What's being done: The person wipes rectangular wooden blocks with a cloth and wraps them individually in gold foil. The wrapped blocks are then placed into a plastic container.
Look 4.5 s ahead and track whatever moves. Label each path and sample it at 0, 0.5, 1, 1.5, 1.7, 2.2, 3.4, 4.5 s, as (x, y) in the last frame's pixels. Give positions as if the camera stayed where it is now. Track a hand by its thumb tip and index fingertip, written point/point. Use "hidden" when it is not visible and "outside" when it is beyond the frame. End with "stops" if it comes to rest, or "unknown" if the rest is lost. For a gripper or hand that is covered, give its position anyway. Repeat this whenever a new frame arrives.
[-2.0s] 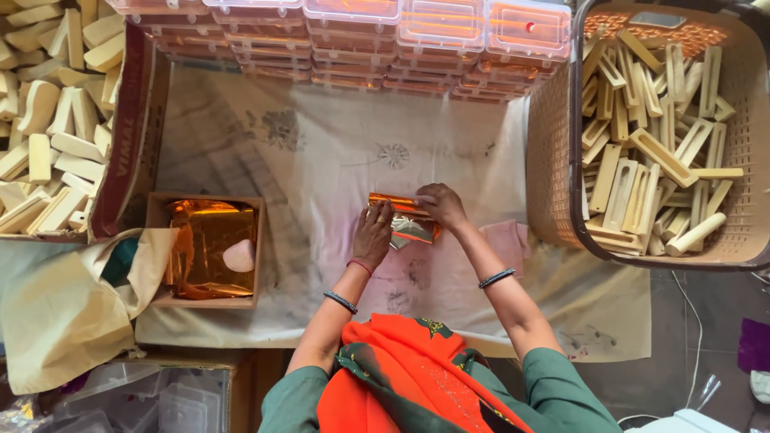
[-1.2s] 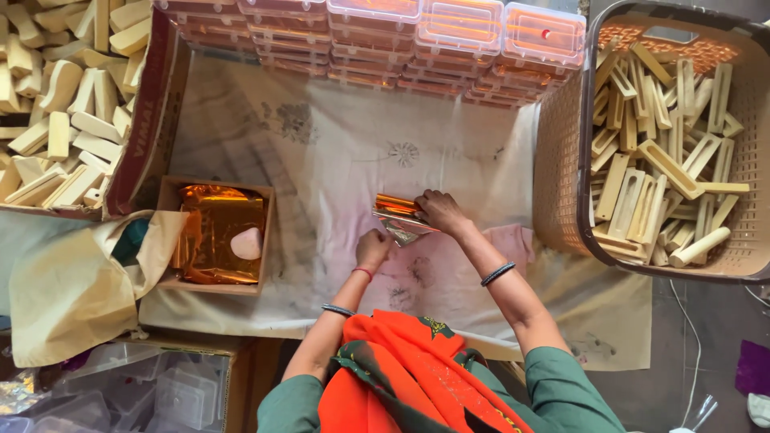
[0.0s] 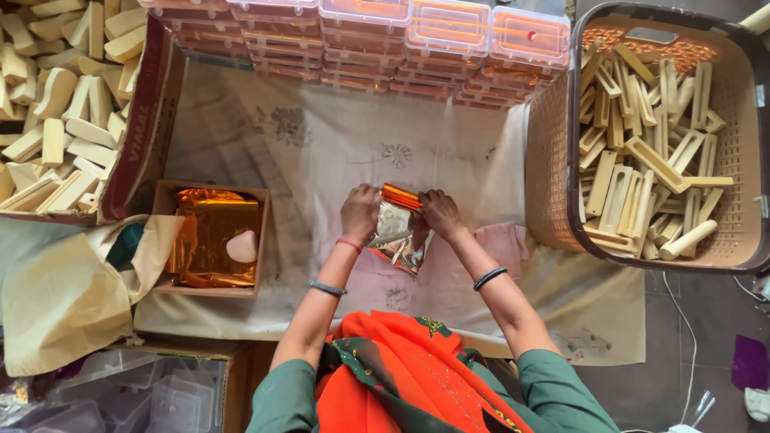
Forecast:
gold foil-wrapped block: (402, 197) (413, 207) (413, 207) (416, 206) (417, 207) (416, 210) stops
left hand: (380, 200)/(375, 190) (394, 204)/(398, 198) (393, 205)/(397, 195) (398, 199)/(403, 199) (398, 201)/(403, 200) (397, 204)/(401, 196) (392, 207)/(396, 198) (395, 209)/(396, 204)
right hand: (420, 209)/(419, 196) (423, 215)/(424, 200) (430, 219)/(432, 206) (429, 218)/(430, 204) (426, 218)/(431, 206) (429, 221)/(433, 207) (428, 225)/(429, 208) (424, 218)/(427, 208)

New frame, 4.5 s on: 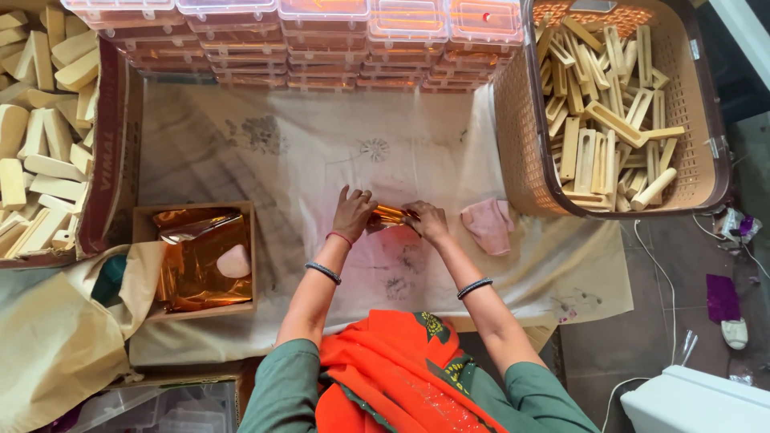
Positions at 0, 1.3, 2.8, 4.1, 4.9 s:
gold foil-wrapped block: (389, 215) (388, 229) (382, 250) (459, 151) (462, 159)
left hand: (371, 213)/(372, 208) (374, 227)/(374, 221) (366, 248)/(366, 237) (335, 261)/(337, 275) (348, 253)/(349, 261)
right hand: (401, 218)/(403, 207) (400, 234)/(399, 223) (397, 256)/(394, 241) (456, 168)/(465, 166) (448, 199)/(476, 179)

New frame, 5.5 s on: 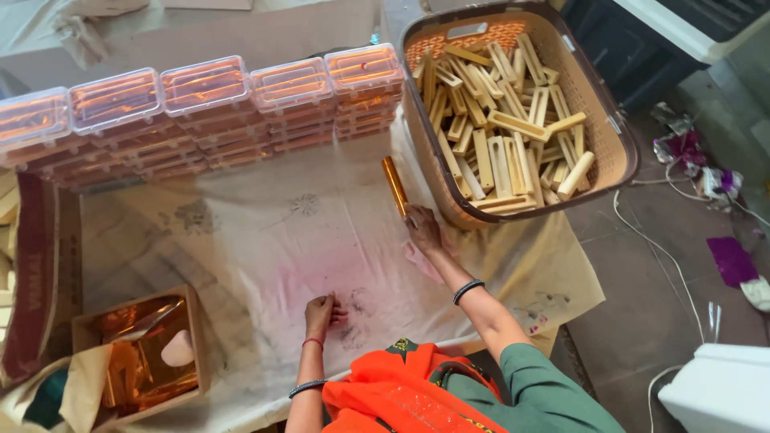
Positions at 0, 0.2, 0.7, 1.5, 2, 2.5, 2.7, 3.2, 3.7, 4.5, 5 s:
right hand: (405, 217)/(406, 203) (401, 215)/(410, 202) (407, 209)/(413, 195) (400, 257)/(399, 248) (521, 152)/(537, 141) (519, 135)/(519, 129) (506, 174)/(507, 148) (525, 148)/(526, 135) (486, 173)/(492, 143) (470, 156)/(492, 138) (498, 149)/(498, 134)

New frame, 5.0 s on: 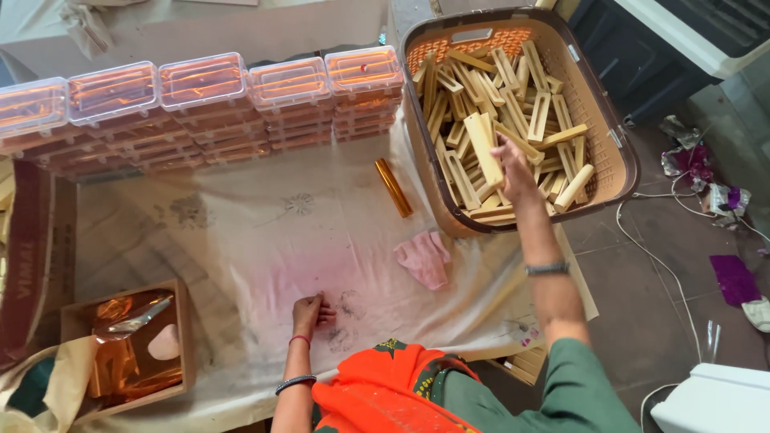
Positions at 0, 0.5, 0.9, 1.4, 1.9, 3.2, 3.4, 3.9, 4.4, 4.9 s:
pink wiping cloth: (423, 259) (423, 259) (435, 256) (385, 271) (327, 307) (324, 309) (318, 318) (337, 303) (315, 307) (301, 303)
slotted wooden block: (481, 149) (352, 286) (330, 295) (338, 288) (331, 292) (322, 282) (321, 278) (308, 279) (320, 275) (321, 273)
slotted wooden block: (492, 144) (356, 295) (336, 265) stops
left hand: (320, 290)/(327, 303) (346, 276)/(356, 268) (319, 288)/(334, 291) (327, 281)/(343, 287) (324, 283)/(338, 286) (311, 279)/(327, 277) (314, 279)/(324, 267) (297, 275)/(314, 278) (311, 274)/(323, 265) (286, 280)/(322, 268)
right hand: (493, 150)/(494, 134) (364, 285)/(366, 265) (401, 247)/(411, 233) (397, 274)/(389, 265) (343, 306)/(331, 296) (344, 302)/(333, 295) (337, 318)/(320, 309) (351, 303)/(340, 299) (323, 314)/(314, 306) (316, 308)/(308, 298)

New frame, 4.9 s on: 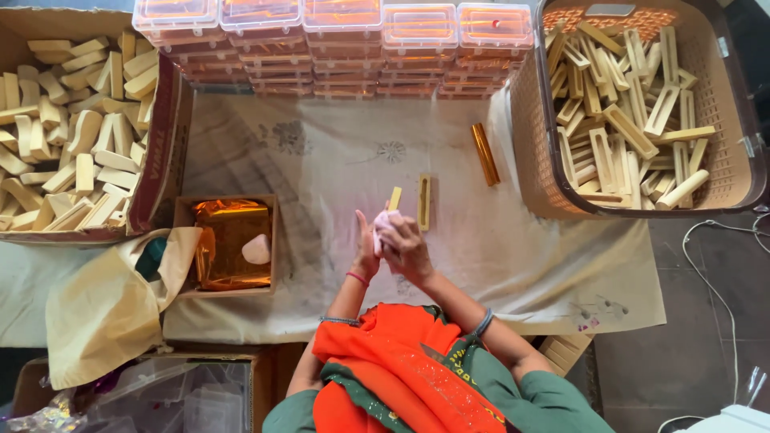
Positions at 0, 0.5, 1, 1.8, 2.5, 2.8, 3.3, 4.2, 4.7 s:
pink wiping cloth: (385, 227) (383, 238) (403, 201) (413, 186) (400, 203) (400, 193) (383, 249) (389, 229) (386, 242)
slotted wooden block: (390, 214) (385, 215) (391, 223) (396, 230) (391, 233) (386, 222) (385, 217) (379, 229) (381, 220)
left hand: (357, 212)/(391, 210) (360, 211)/(389, 208) (386, 209)/(400, 221) (396, 225)/(403, 234) (389, 222)/(397, 226) (375, 208)/(390, 219) (365, 207)/(392, 217) (372, 213)/(389, 223) (372, 212)/(384, 222)
right hand: (386, 241)/(382, 230) (383, 254)/(376, 239) (403, 198)/(403, 181) (412, 182)/(410, 182) (394, 214)/(399, 199) (412, 195)/(408, 183) (393, 259)/(383, 245) (393, 234)/(384, 230) (396, 250)/(387, 248)

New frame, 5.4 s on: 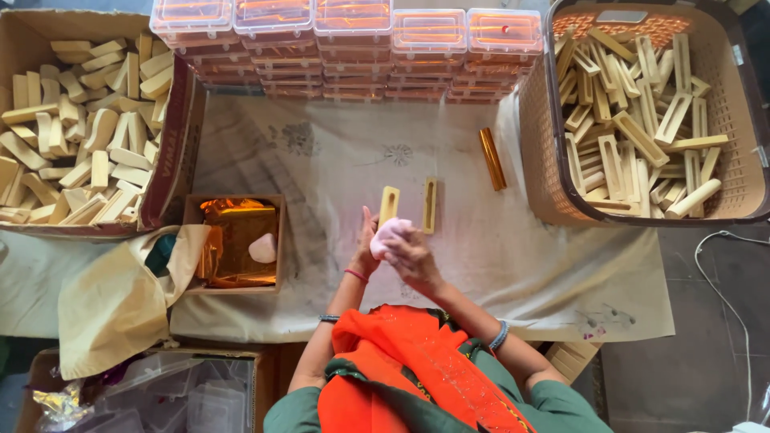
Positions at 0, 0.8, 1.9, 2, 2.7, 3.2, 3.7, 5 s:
pink wiping cloth: (390, 237) (381, 244) (447, 255) (453, 248) (403, 230) (410, 226) stops
slotted wooden block: (387, 214) (373, 216) (349, 224) stops
left hand: (364, 207)/(392, 215) (371, 216)/(381, 219) (429, 238)/(412, 222) (418, 232)/(408, 224) (401, 240)/(397, 238) (408, 238)/(397, 238) (401, 227)/(411, 237) (400, 221)/(405, 229)
right hand: (392, 250)/(390, 241) (383, 261)/(379, 241) (443, 248)/(446, 243) (449, 246)/(454, 240) (407, 238)/(403, 228) (414, 236)/(408, 228) (408, 238)/(406, 227) (413, 243)/(403, 225)

